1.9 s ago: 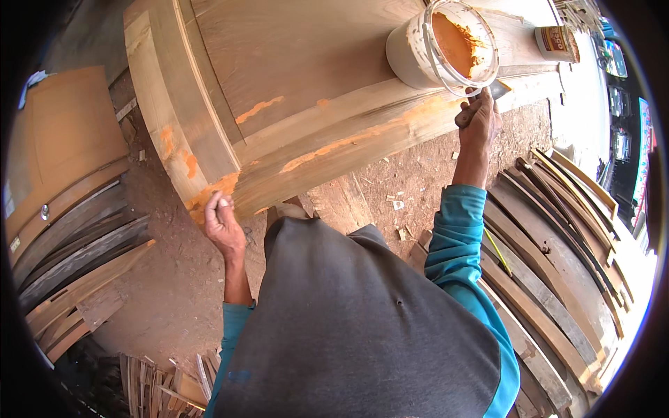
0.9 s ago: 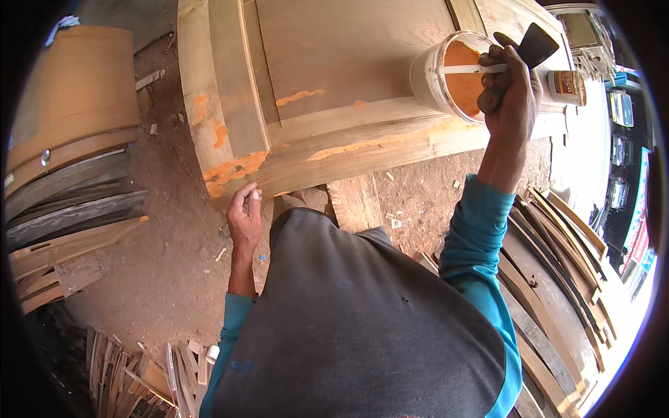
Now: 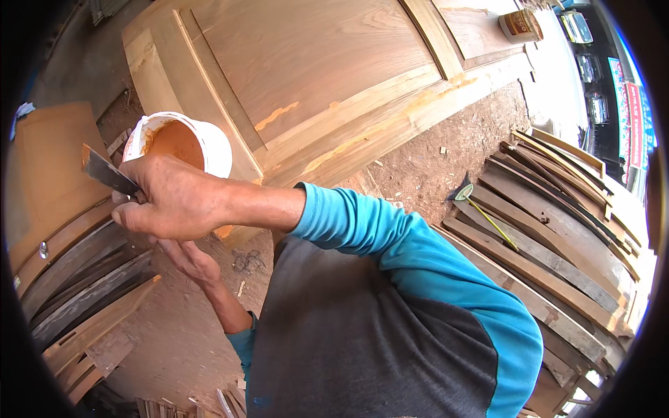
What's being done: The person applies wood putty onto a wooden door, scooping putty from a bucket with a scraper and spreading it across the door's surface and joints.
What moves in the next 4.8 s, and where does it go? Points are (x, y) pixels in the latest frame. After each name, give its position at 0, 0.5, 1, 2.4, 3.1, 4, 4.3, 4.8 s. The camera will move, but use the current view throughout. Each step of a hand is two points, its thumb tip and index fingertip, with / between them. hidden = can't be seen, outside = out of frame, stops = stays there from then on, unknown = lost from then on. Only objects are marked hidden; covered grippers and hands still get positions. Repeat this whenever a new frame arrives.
white plastic bucket of orange putty: (178, 155) (174, 168) (178, 166) (174, 170) (166, 175) (177, 165) (164, 174) (160, 173)
metal putty scraper with dark handle: (113, 176) (370, 108) (385, 102) (433, 122) (447, 119) (432, 145) (365, 182) (279, 183)
left hand: (176, 235)/(154, 219) (183, 207)/(138, 189) (182, 202)/(143, 188) (158, 213)/(137, 199) (155, 216)/(124, 212) (203, 215)/(183, 195) (194, 215)/(186, 206) (147, 212)/(143, 198)
right hand: (125, 217)/(135, 214) (373, 118)/(368, 109) (388, 113)/(388, 102) (430, 132)/(435, 120) (444, 129)/(449, 119) (424, 156)/(431, 143) (359, 194)/(369, 176) (273, 203)/(278, 181)

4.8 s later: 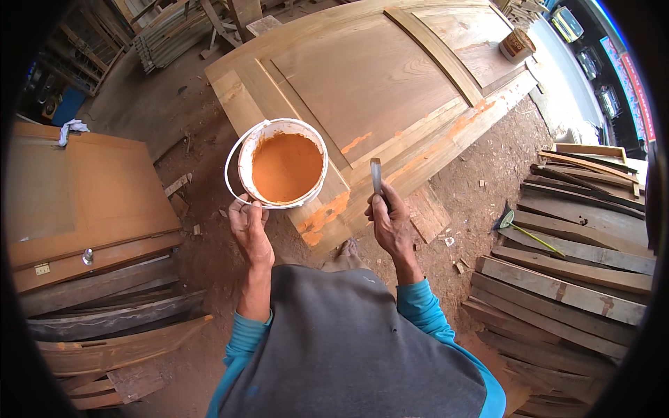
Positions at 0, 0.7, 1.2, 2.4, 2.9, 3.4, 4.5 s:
white plastic bucket of orange putty: (282, 164) (282, 162) (283, 152) (282, 139) stops
metal putty scraper with dark handle: (377, 182) (358, 197) (357, 215) (290, 184) (298, 177) (305, 164) (296, 211)
left hand: (256, 203)/(249, 193) (253, 172)/(262, 159) (251, 171)/(274, 147) (248, 93)/(254, 68) (240, 102)/(246, 75) (238, 100)/(245, 74) (266, 77)/(276, 55)
right hand: (374, 196)/(375, 182) (334, 191)/(355, 187) (341, 204)/(358, 202) (291, 184)/(291, 193) (305, 181)/(308, 189) (301, 169)/(305, 183) (285, 213)/(276, 218)

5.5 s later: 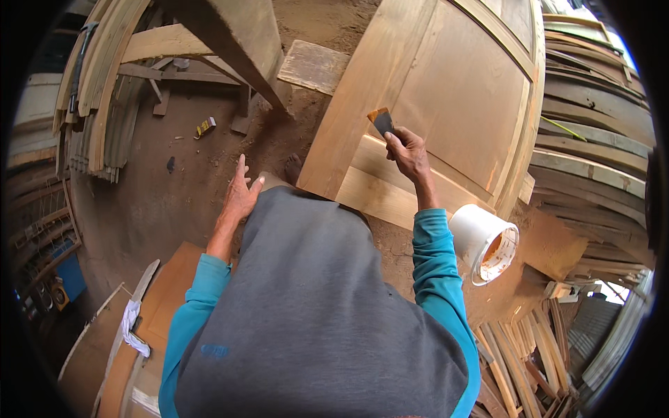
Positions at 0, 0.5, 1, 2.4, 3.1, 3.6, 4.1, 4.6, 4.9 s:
metal putty scraper with dark handle: (385, 125) (362, 129) (356, 144) (337, 192) (344, 171) (353, 155) (366, 129) (358, 164) (369, 157)
left hand: (262, 180)/(241, 155) (263, 218)/(240, 207) (269, 236)/(260, 234) (276, 249)/(272, 249) (270, 242)/(267, 241) (270, 240)/(267, 240) (272, 234)/(269, 234) stops
right hand: (389, 136)/(388, 139) (381, 142)/(367, 130) (374, 158)/(361, 148) (352, 204)/(342, 193) (360, 188)/(348, 176) (366, 169)/(354, 157) (370, 145)/(368, 132) (365, 171)/(366, 167) (375, 168)/(367, 153)

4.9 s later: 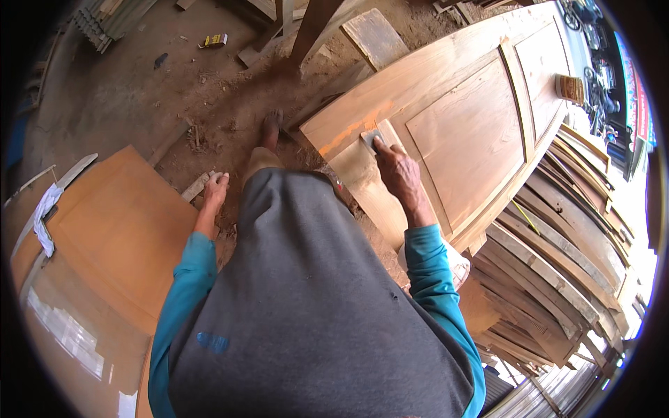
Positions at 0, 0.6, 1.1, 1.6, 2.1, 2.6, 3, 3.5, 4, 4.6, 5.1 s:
metal putty scraper with dark handle: (375, 142) (349, 158) (332, 155) (360, 142) (367, 141) (393, 129) (429, 94) (422, 94) (426, 87) (434, 78) (420, 99)
left hand: (226, 174)/(222, 174) (227, 174)/(224, 174) (229, 178)/(226, 177) (228, 181)/(223, 180) (224, 170)/(221, 169) (223, 164)/(218, 163) (210, 158)/(204, 157) (211, 157)/(206, 157) (214, 144)/(209, 145) (222, 146)/(217, 146) (224, 144)/(218, 145)
right hand: (376, 155)/(375, 138) (353, 172)/(351, 155) (342, 170)/(334, 156) (364, 159)/(363, 149) (366, 156)/(368, 140) (393, 140)/(393, 130) (428, 106)/(429, 94) (425, 107)/(424, 94) (427, 102)/(426, 94) (437, 87)/(436, 86) (425, 114)/(421, 104)

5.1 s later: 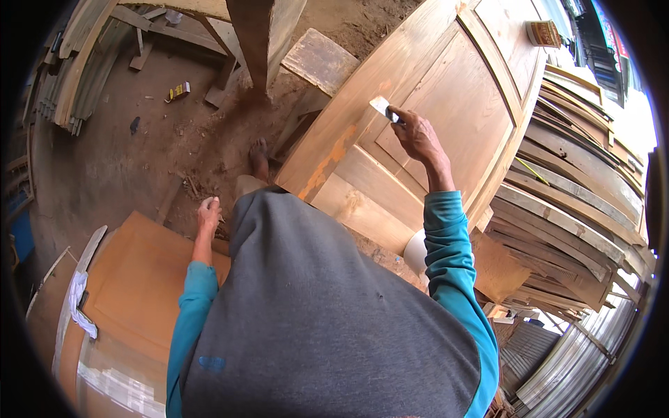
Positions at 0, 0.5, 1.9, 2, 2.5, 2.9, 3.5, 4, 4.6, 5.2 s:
metal putty scraper with dark handle: (386, 111) (382, 134) (379, 136) (377, 136) (379, 137) (377, 137) (387, 102) (393, 106) (375, 107) (396, 120)
left hand: (217, 198)/(213, 197) (217, 202)/(213, 201) (215, 206)/(211, 206) (215, 206)/(212, 205) (215, 208)/(212, 207) (215, 206)/(210, 205) (213, 209)/(209, 208) (211, 208)/(208, 207) (213, 206)/(213, 206) (263, 159)/(260, 148)
right hand: (394, 125)/(388, 115) (396, 147)/(386, 137) (391, 150)/(381, 139) (392, 149)/(381, 139) (392, 149)/(384, 139) (391, 147)/(380, 139) (400, 118)/(392, 105) (402, 115)/(392, 105) (390, 121)/(377, 112) (391, 130)/(389, 114)

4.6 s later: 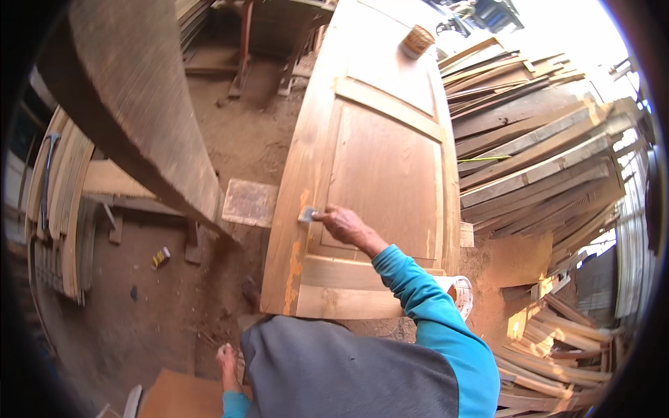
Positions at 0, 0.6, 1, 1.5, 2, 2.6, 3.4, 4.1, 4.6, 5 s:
metal putty scraper with dark handle: (310, 215) (329, 217) (310, 224) (313, 229) (310, 232) (310, 246) (311, 244) (311, 252) (313, 247) (315, 206)
left hand: (227, 343)/(228, 343) (247, 293)/(243, 285) (272, 287)/(262, 272) stops
right hand: (327, 220)/(315, 218) (330, 227)/(322, 216) (328, 233)/(317, 222) (325, 239)/(320, 232) (325, 242)/(317, 235) (321, 257)/(316, 247) (323, 253)/(315, 248) (322, 258)/(316, 253) (321, 254)/(317, 248) (320, 214)/(321, 211)

